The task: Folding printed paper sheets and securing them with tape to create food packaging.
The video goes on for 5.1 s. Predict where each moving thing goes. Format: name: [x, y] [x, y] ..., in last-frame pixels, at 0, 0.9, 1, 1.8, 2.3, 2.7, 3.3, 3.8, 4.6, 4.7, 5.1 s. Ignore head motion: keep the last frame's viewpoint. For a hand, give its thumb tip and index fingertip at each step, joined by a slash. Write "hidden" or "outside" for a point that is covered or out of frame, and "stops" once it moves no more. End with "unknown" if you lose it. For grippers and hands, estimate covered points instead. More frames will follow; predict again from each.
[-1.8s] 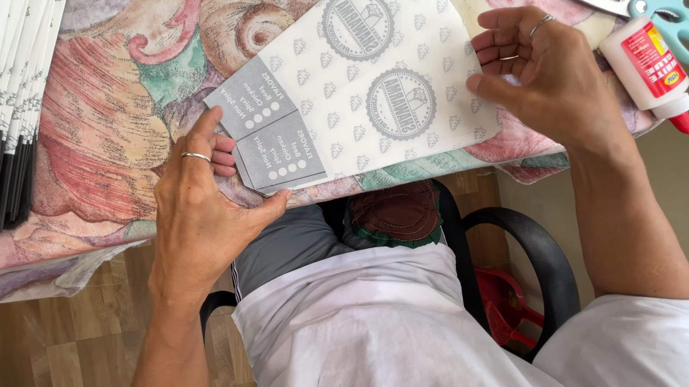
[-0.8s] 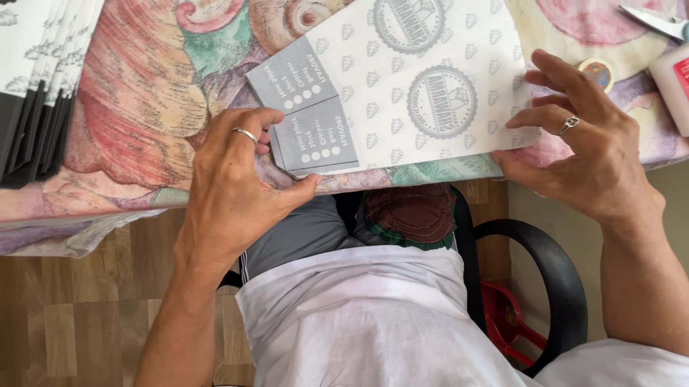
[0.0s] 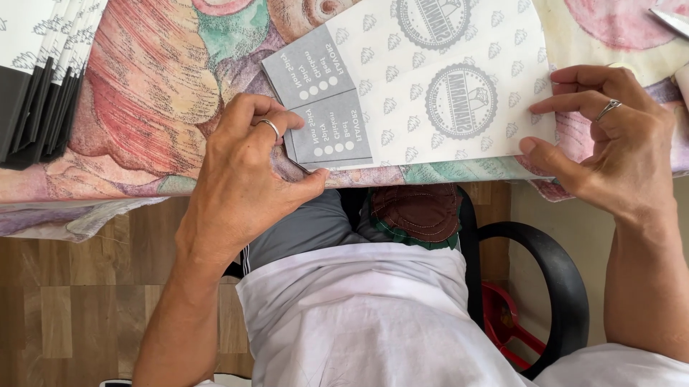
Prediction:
left hand: [317, 168]/[298, 121] [315, 179]/[279, 82] [315, 179]/[279, 82] [318, 166]/[303, 122] [326, 169]/[302, 125] [327, 176]/[303, 125] [333, 174]/[302, 125] [321, 140]/[315, 161] [338, 163]/[322, 157] stops
right hand: [526, 139]/[541, 106] [532, 95]/[556, 65] [533, 95]/[555, 66] [448, 162]/[453, 138] [422, 159]/[425, 150] [428, 156]/[427, 148] [428, 146]/[429, 142] [419, 163]/[427, 142] [420, 158]/[421, 142] stops

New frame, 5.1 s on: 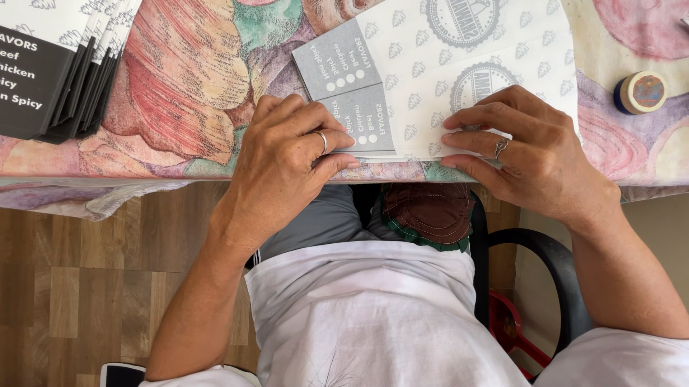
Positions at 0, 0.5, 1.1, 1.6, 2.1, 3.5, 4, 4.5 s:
left hand: [360, 156]/[347, 145] [359, 152]/[349, 147] [360, 153]/[351, 147] [356, 140]/[344, 148] [352, 125]/[343, 148] [346, 156]/[328, 135] [326, 148]/[307, 119] [288, 141]/[304, 119]
right hand: [445, 156]/[447, 140] [445, 155]/[446, 140] [448, 150]/[445, 140] [443, 149]/[446, 139] [434, 149]/[445, 130] [410, 142]/[408, 144] [409, 140]/[408, 144] [412, 137]/[413, 140]

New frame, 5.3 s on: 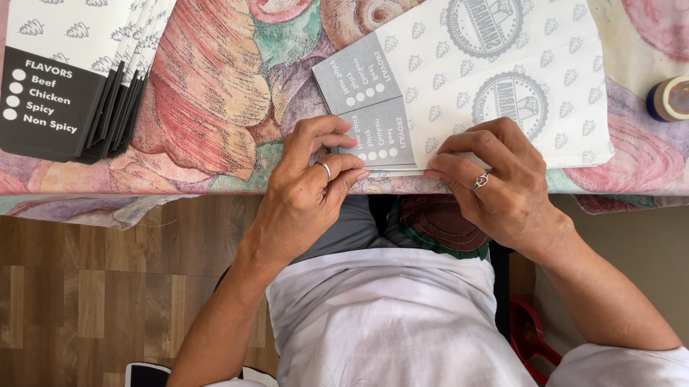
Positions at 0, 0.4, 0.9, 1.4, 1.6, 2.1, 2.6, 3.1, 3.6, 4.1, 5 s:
printed shawarma wrapper sheet: [466, 85] [471, 80] [470, 77] [471, 75] [472, 76] [472, 82] [471, 82] [491, 81] stops
left hand: [362, 164]/[356, 167] [365, 161]/[349, 167] [360, 150]/[345, 165] [369, 164]/[386, 156] [377, 183]/[391, 157] [423, 213]/[432, 161] [421, 234]/[465, 158] [377, 171]/[506, 157] [389, 166]/[523, 156] [387, 167]/[523, 153] [415, 166]/[526, 151]
right hand: [435, 157]/[436, 157] [435, 157]/[436, 159] [427, 154]/[438, 150] [427, 151]/[437, 150] [428, 152]/[448, 149] [499, 154]/[500, 148] [487, 152]/[496, 148] [546, 153]/[550, 147] [528, 154]/[558, 149] [567, 149]/[577, 141] [639, 125]/[668, 118]

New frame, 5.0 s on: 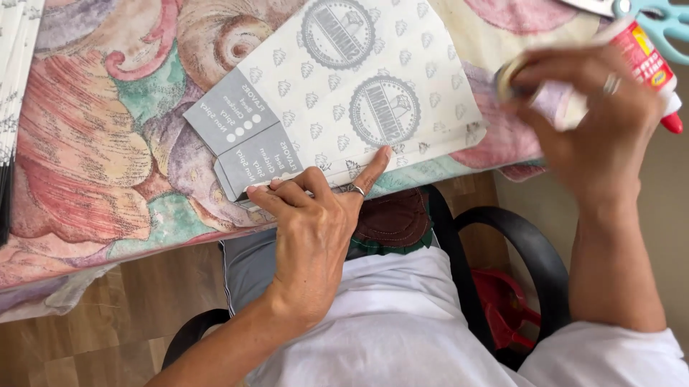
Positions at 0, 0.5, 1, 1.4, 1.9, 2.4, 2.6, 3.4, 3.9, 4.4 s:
printed shawarma wrapper sheet: [342, 94] [343, 95] [341, 96] [333, 97] [314, 101] [320, 104] [317, 99] [328, 103] [325, 105] [317, 106]
small round blue jar with cream lid: [515, 82] [453, 140] [417, 153] [406, 149] [356, 166] [290, 180] hidden hidden hidden [154, 188]
left hand: [298, 186]/[395, 148] [297, 186]/[396, 149] [291, 187]/[393, 149] [294, 192]/[376, 154] [288, 194]/[292, 174] [326, 214]/[304, 171] [342, 189]/[331, 167] [222, 204]/[205, 186] [195, 196]/[181, 177] [221, 184]/[230, 198]
right hand: [492, 102]/[508, 91] [457, 145]/[443, 145] [425, 164]/[422, 152] [407, 171]/[403, 150] [354, 193]/[355, 141] [342, 200]/[338, 166] [357, 188]/[352, 174] [362, 180]/[353, 170] [361, 181]/[351, 170] [357, 185]/[348, 169]

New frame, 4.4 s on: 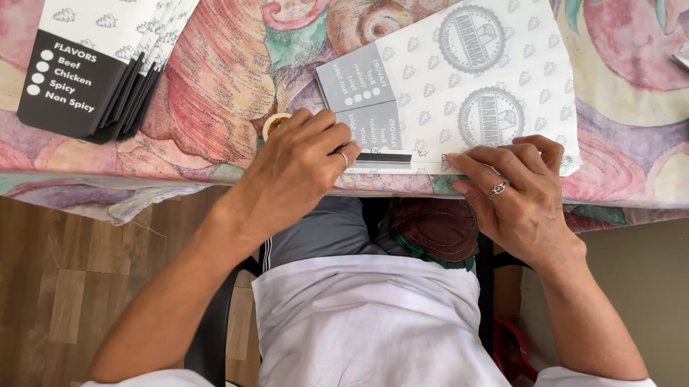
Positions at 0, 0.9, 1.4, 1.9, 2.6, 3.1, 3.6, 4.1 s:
printed shawarma wrapper sheet: [452, 94] [458, 88] [443, 78] [441, 71] [438, 94] [445, 102] [449, 106] [457, 103]
left hand: [335, 140]/[340, 155] [402, 171]/[409, 155] [404, 178]/[398, 158] [430, 181]/[401, 131] [431, 181]/[397, 151] [401, 154]/[389, 138] [361, 110]/[350, 154] [361, 111]/[358, 128]
right hand: [458, 176]/[455, 160] [455, 146]/[465, 151] [450, 126]/[447, 138] [453, 39]/[443, 56] [451, 61]/[457, 68] [429, 136]/[429, 135] [434, 140]/[431, 137] [505, 151]/[504, 151]

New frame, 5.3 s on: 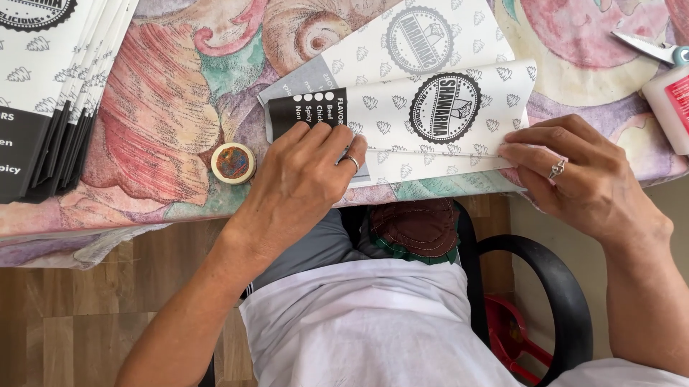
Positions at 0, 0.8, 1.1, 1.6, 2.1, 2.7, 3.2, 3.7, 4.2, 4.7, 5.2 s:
printed shawarma wrapper sheet: [404, 112] [406, 116] [405, 116] [409, 116] [399, 120] [392, 119] [391, 119] [402, 118] [397, 117] [365, 68] [51, 55]
small round blue jar with cream lid: [234, 163] [234, 163] [234, 163] [234, 163] [386, 108] [506, 79] [335, 109] [282, 107] [567, 68] [562, 70] [573, 63]
left hand: [333, 136]/[346, 153] [364, 151]/[388, 146] [412, 189]/[396, 141] [398, 178]/[390, 161] [387, 188]/[412, 150] [368, 178]/[405, 142] [372, 186]/[415, 149] [422, 198]/[418, 146] [395, 178]/[410, 144] [303, 86]/[349, 47] [100, 109]/[9, 58]
right hand: [507, 162]/[504, 152] [501, 162]/[488, 154] [507, 162]/[475, 157] [260, 181]/[255, 165] [379, 117]/[361, 101] [491, 94]/[485, 81] [370, 108]/[321, 105] [292, 123]/[276, 118] [570, 76]/[565, 63] [566, 81]/[563, 62] [568, 78]/[570, 51]

